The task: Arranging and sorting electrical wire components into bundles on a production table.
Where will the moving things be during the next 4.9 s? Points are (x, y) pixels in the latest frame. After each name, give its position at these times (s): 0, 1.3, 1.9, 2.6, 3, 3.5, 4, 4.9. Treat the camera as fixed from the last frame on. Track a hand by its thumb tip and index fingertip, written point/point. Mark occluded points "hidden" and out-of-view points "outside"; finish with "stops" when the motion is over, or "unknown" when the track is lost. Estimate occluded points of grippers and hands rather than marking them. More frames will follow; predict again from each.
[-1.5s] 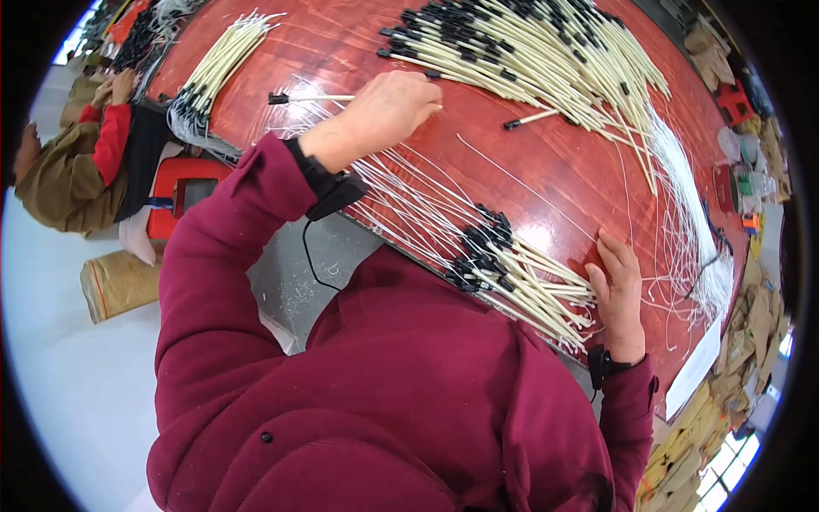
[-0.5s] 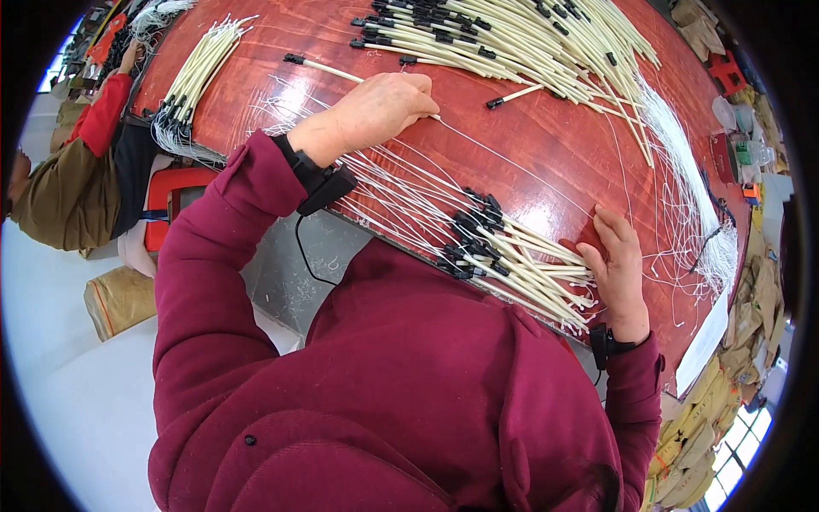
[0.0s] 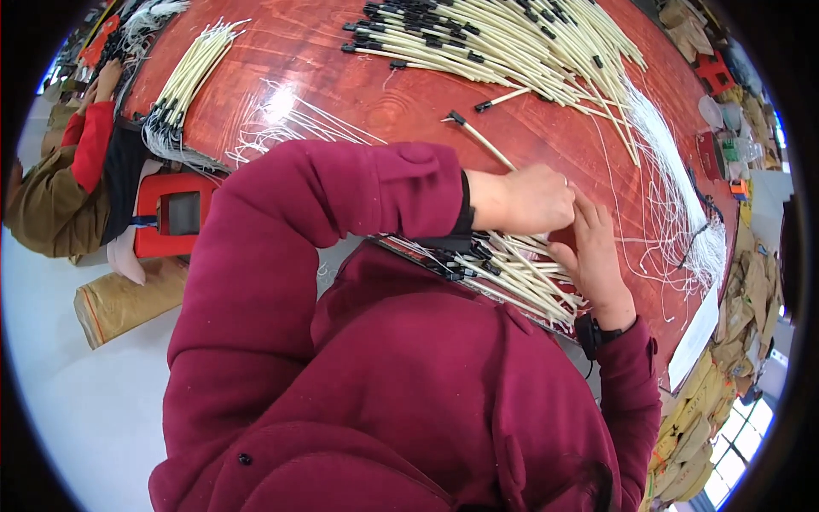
cream tube with black connector: (507, 163) (530, 223) hidden hidden hidden hidden hidden hidden
thin white wire: (607, 166) (607, 166) (606, 200) (536, 182) (522, 179) (529, 183) (531, 178) (527, 172)
left hand: (540, 211)/(538, 207) (241, 123)/(235, 118) (590, 163)/(596, 154) (500, 144)/(495, 135) (464, 120)/(453, 110) (468, 136)/(455, 128) (453, 133)/(451, 124) (485, 78)/(490, 70)
right hand: (562, 238)/(571, 194) (590, 308)/(599, 297) (615, 264)/(623, 243) (596, 247)/(603, 217) (595, 253)/(601, 222) (596, 257)/(601, 224) (604, 256)/(607, 226) (604, 252)/(604, 230)

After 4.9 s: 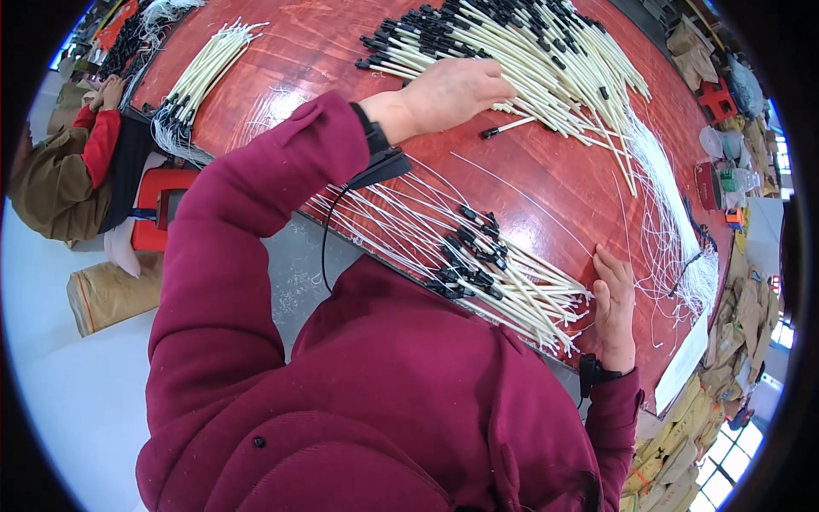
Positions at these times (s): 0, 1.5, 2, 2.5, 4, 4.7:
cream tube with black connector: hidden (509, 177) (515, 182) (541, 202) hidden hidden
thin white wire: hidden hidden hidden hidden (599, 217) (541, 209)
left hand: (492, 103)/(497, 95) (548, 227)/(552, 219) (462, 144)/(456, 133) (486, 165)/(486, 156) (587, 196)/(594, 183) (466, 164)/(461, 157)
right hand: (596, 277)/(597, 256) (568, 262)/(586, 222) (570, 228)/(572, 218) (575, 237)/(586, 230) (591, 274)/(614, 246) (588, 283)/(611, 244)

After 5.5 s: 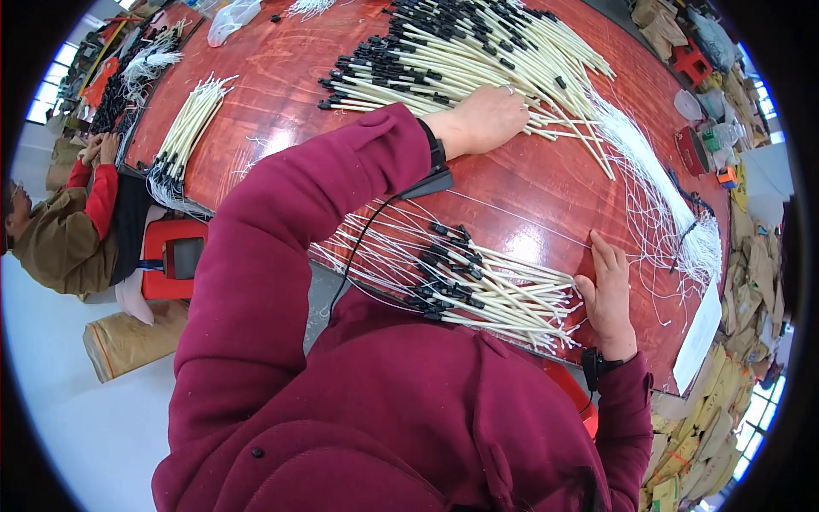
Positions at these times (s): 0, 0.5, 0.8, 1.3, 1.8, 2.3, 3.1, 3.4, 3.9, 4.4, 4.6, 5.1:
thin white wire: (518, 216) (523, 214) (524, 212) (524, 210) (509, 198) (508, 197) (506, 197) (498, 203) (497, 205) (497, 206) (493, 217) (495, 210)
left hand: (510, 123)/(511, 119) (512, 120)/(511, 116) (510, 122)/(509, 118) (516, 122)/(521, 118) (387, 143)/(397, 137) (389, 152)/(400, 146) (394, 141)/(400, 134) stops
right hand: (575, 274)/(594, 238) (574, 268)/(594, 239) (576, 266)/(595, 239) (579, 263)/(595, 239) (582, 263)/(594, 238) (576, 268)/(592, 241) (566, 290)/(586, 248) stops

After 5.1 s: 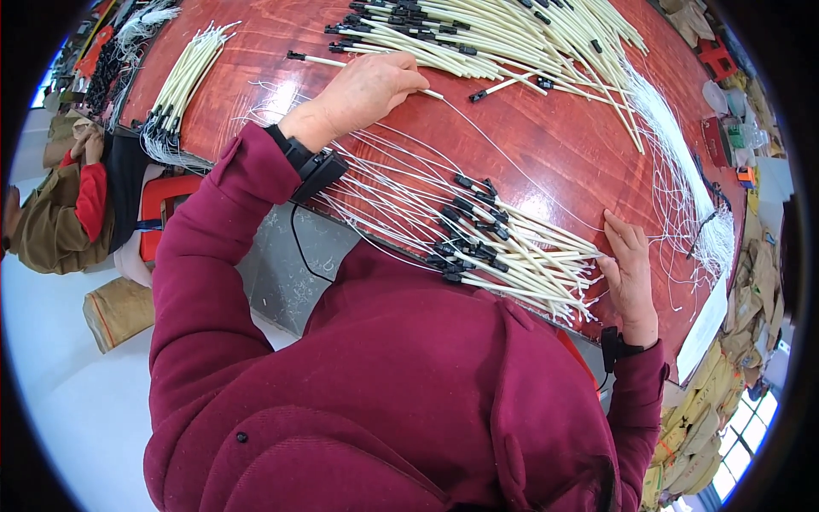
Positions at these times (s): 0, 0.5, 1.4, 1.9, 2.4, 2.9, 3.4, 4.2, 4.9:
thin white wire: (518, 169) (519, 169) (525, 172) (508, 181) (555, 174) (540, 166) hidden hidden (432, 159)
cream tube with black connector: (367, 72) (369, 70) (452, 114) (406, 117) (403, 120) (396, 121) (522, 151) (551, 179) (521, 211)
left hand: (409, 89)/(422, 84) (410, 90)/(423, 85) (511, 148)/(520, 143) (474, 124)/(482, 118) (472, 125)/(478, 121) (458, 130)/(460, 118) (566, 194)/(569, 186) (501, 150)/(497, 133) (287, 118)/(282, 104)
right hand: (594, 259)/(609, 223) (593, 258)/(608, 222) (600, 261)/(616, 220) (601, 259)/(609, 219) (605, 255)/(631, 209) (592, 258)/(611, 206) (572, 249)/(590, 195) (568, 204)/(574, 175) (580, 279)/(586, 249)

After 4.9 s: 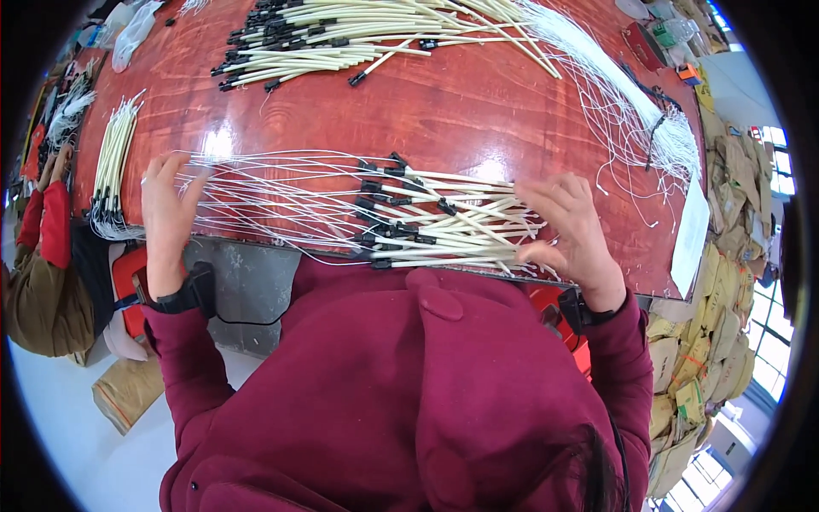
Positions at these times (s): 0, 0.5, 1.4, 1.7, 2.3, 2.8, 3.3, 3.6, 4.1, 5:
thin white wire: hidden hidden (553, 149) (578, 158) (474, 136) (461, 124) (457, 136) (468, 139) (467, 138) (436, 136)
cream tube with black connector: hidden hidden hidden hidden hidden hidden hidden hidden (521, 40) (266, 152)
left hand: (201, 165)/(194, 153) (436, 234)/(450, 217) (504, 159)/(502, 135) (548, 152)/(547, 143) (385, 138)/(381, 131) (380, 123)/(377, 116) (381, 108)/(377, 89) (528, 67)/(524, 60) (538, 62)/(539, 59) (288, 145)/(295, 134)
right hand: (528, 226)/(522, 193) (551, 161)/(554, 123) (572, 179)/(579, 149) (581, 178)/(592, 149) (549, 164)/(558, 123) (534, 172)/(544, 132) (537, 174)/(538, 138) (535, 175)/(537, 139) (539, 168)/(536, 138) (535, 167)/(533, 137)

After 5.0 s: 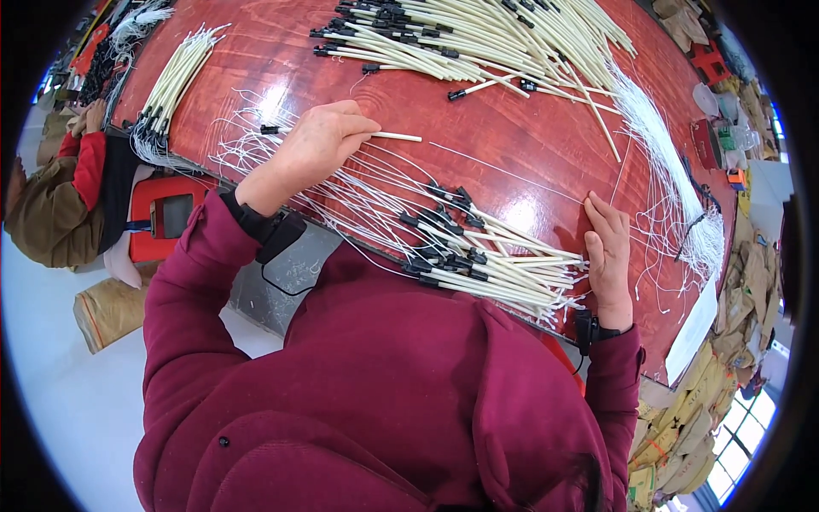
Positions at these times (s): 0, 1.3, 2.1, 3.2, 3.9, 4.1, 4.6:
thin white wire: (508, 173) (520, 170) hidden (411, 158) hidden hidden hidden
cream tube with black connector: (343, 132) (381, 128) (484, 155) (519, 216) hidden hidden hidden
thin white wire: (623, 164) (623, 164) (623, 164) (623, 164) (615, 175) (606, 195) (594, 184)
left hand: (366, 133)/(375, 124) (406, 136)/(411, 133) (421, 136)/(417, 119) (233, 122)/(228, 106) (538, 207)/(543, 194) (572, 218)/(587, 208) (571, 223)/(577, 217)
right hand: (584, 229)/(588, 200) (578, 234)/(585, 202) (544, 190)/(543, 166) (594, 264)/(599, 258) (595, 247)/(605, 226) (581, 275)/(588, 246) (587, 283)/(591, 247)

